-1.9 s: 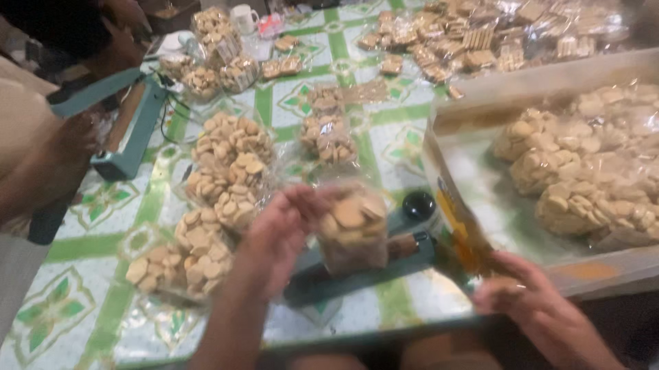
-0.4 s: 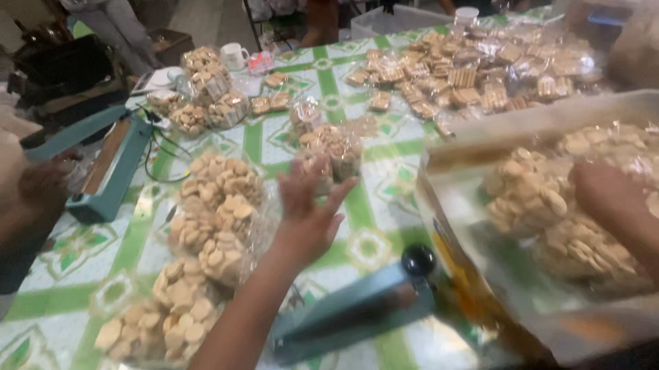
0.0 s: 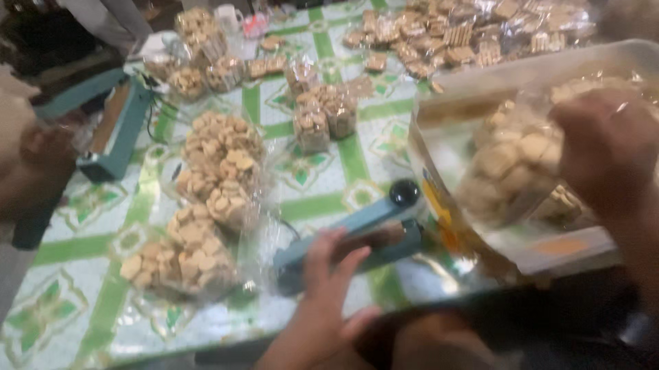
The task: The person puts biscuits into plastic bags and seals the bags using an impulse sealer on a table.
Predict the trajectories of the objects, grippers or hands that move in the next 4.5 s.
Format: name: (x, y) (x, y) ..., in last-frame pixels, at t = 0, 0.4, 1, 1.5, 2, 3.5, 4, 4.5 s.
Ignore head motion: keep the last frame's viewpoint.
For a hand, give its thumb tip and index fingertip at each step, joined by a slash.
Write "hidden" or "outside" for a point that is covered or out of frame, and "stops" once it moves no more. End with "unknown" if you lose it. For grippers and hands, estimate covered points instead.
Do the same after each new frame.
labelled clear bag of round biscuits: (509, 170) (389, 311) (369, 296) (367, 295) (361, 280) (370, 288) (372, 298) (368, 284)
left hand: (378, 312)/(360, 249) (408, 347)/(372, 271) (384, 319)/(335, 267) (380, 319)/(346, 261) (370, 309)/(329, 252) (337, 278)/(339, 237) (377, 328)/(334, 261) (375, 315)/(339, 258)
right hand: (539, 133)/(549, 117) (391, 296)/(378, 280) (389, 303)/(383, 286) (359, 267)/(358, 265) (400, 282)/(394, 235) (371, 277)/(358, 265) (346, 267)/(344, 263) (406, 263)/(402, 240)

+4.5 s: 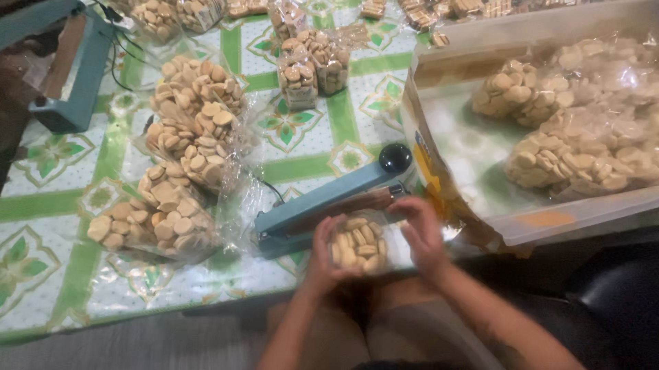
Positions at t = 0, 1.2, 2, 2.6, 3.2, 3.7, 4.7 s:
labelled clear bag of round biscuits: (357, 246) (362, 263) (358, 259) (359, 262) (362, 258) (358, 255) (353, 245)
left hand: (363, 275)/(329, 219) (339, 244)/(343, 231) (336, 236)/(331, 225) (339, 235)/(336, 237) (362, 281)/(349, 241) (377, 292)/(340, 254) (365, 276)/(324, 244)
right hand: (397, 225)/(395, 202) (378, 240)/(374, 234) (374, 233)/(372, 234) (372, 236)/(371, 232) (392, 266)/(376, 240) (376, 275)/(381, 260) (372, 280)/(368, 257)

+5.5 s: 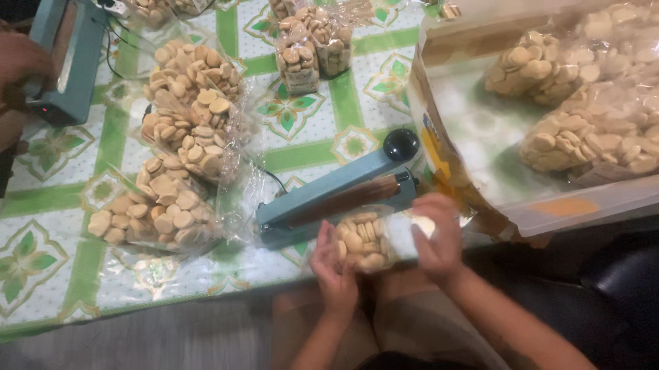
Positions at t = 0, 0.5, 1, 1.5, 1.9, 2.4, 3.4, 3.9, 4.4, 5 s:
labelled clear bag of round biscuits: (362, 242) (360, 254) (365, 256) (362, 256) (359, 252) (358, 241) (354, 241) (360, 245) (357, 243) (362, 251)
left hand: (350, 259)/(333, 245) (342, 229)/(346, 222) (341, 232)/(336, 237) (361, 281)/(349, 244) (370, 288)/(337, 254) (363, 274)/(342, 252) (352, 256)/(339, 255) (351, 267)/(349, 269) (360, 270)/(349, 265) (354, 253)/(350, 250)
right hand: (413, 229)/(410, 210) (379, 227)/(377, 222) (380, 227)/(379, 227) (381, 273)/(375, 242) (379, 270)/(382, 262) (383, 260)/(384, 256) (377, 262)/(380, 256) (382, 268)/(385, 265) (381, 258)/(381, 254) (379, 251)/(378, 249)

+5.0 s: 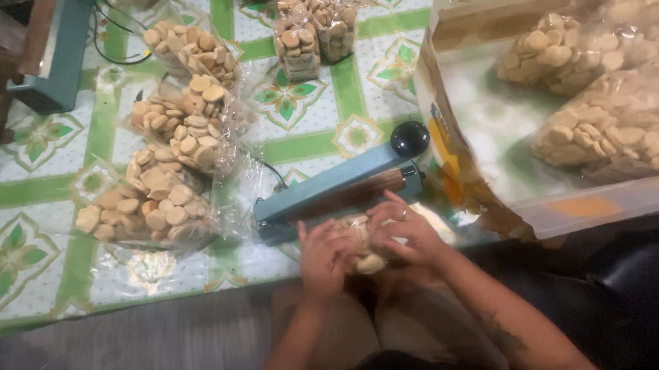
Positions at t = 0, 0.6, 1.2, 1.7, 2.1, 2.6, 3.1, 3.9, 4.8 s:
labelled clear bag of round biscuits: (362, 245) (357, 241) (362, 242) (362, 244) (362, 243) (359, 241) (359, 246) (356, 244) (349, 247)
left hand: (354, 247)/(350, 243) (362, 247)/(325, 218) (360, 238)/(336, 214) (361, 238)/(343, 220) (358, 239)/(344, 221) (348, 255)/(346, 238) (346, 246)/(343, 241) (348, 244)/(335, 239) (319, 241)/(309, 220)
right hand: (380, 245)/(379, 242) (370, 241)/(368, 235) (376, 250)/(379, 233) (374, 247)/(370, 240) (374, 242)/(368, 238) (372, 239)/(367, 233) (372, 227)/(370, 217) (369, 245)/(363, 236) (371, 223)/(372, 207)

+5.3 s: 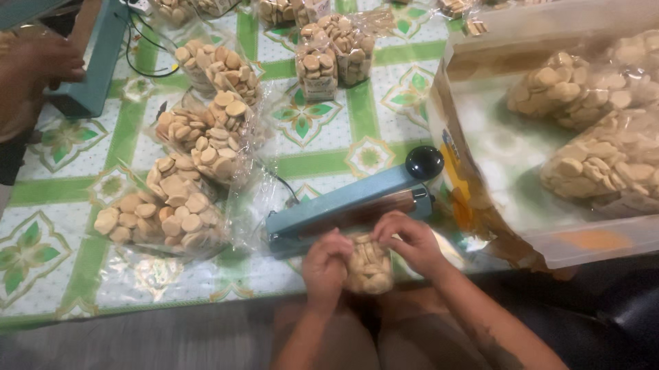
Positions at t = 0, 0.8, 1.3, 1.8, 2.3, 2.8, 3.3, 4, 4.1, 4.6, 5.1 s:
left hand: (340, 253)/(347, 251) (335, 249)/(344, 254) (362, 288)/(350, 256) (361, 276)/(357, 261) (358, 265)/(354, 260) (359, 265)/(356, 265) (358, 262)/(351, 266) (366, 252)/(342, 224) (367, 251)/(345, 227) (363, 261)/(347, 234) (342, 259)/(347, 255)
right hand: (383, 241)/(384, 240) (378, 237)/(378, 237) (388, 265)/(382, 252) (386, 269)/(389, 267) (381, 272)/(383, 266) (383, 265)/(381, 265) (380, 262)/(373, 260) (380, 259)/(384, 242) (379, 258)/(383, 243) (381, 254)/(385, 246) (389, 252)/(386, 251)

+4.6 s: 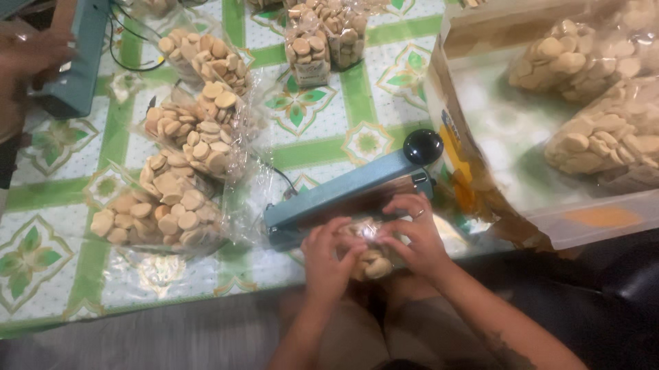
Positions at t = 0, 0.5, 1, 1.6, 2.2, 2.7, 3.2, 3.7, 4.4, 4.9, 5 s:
labelled clear bag of round biscuits: (370, 252) (364, 250) (382, 251) (400, 251) (381, 250) (381, 259) (392, 255) (382, 259) (381, 256) (376, 250) (377, 249)
teal impulse sealer with black knob: (349, 192) (349, 192) (349, 192) (349, 192) (349, 192) (349, 192) (349, 192) (349, 192) (363, 202) (363, 207) (365, 209)
left hand: (363, 249)/(346, 222) (342, 248)/(347, 243) (353, 211)/(353, 214) (313, 187)/(309, 194) (365, 194)/(368, 194) (372, 196)/(373, 195) (371, 194)/(373, 193) (370, 195)/(372, 194) (367, 192)/(366, 192) (363, 187)/(366, 188) (347, 163)/(344, 164)
right hand: (381, 241)/(386, 233) (390, 239)/(386, 238) (386, 201)/(388, 193) (392, 202)/(391, 192) (389, 184)/(388, 174) (409, 194)/(425, 165) (400, 254)/(402, 221) (378, 206)/(385, 181) (397, 156)/(405, 159) (394, 159)/(398, 160) (398, 161)/(398, 159)

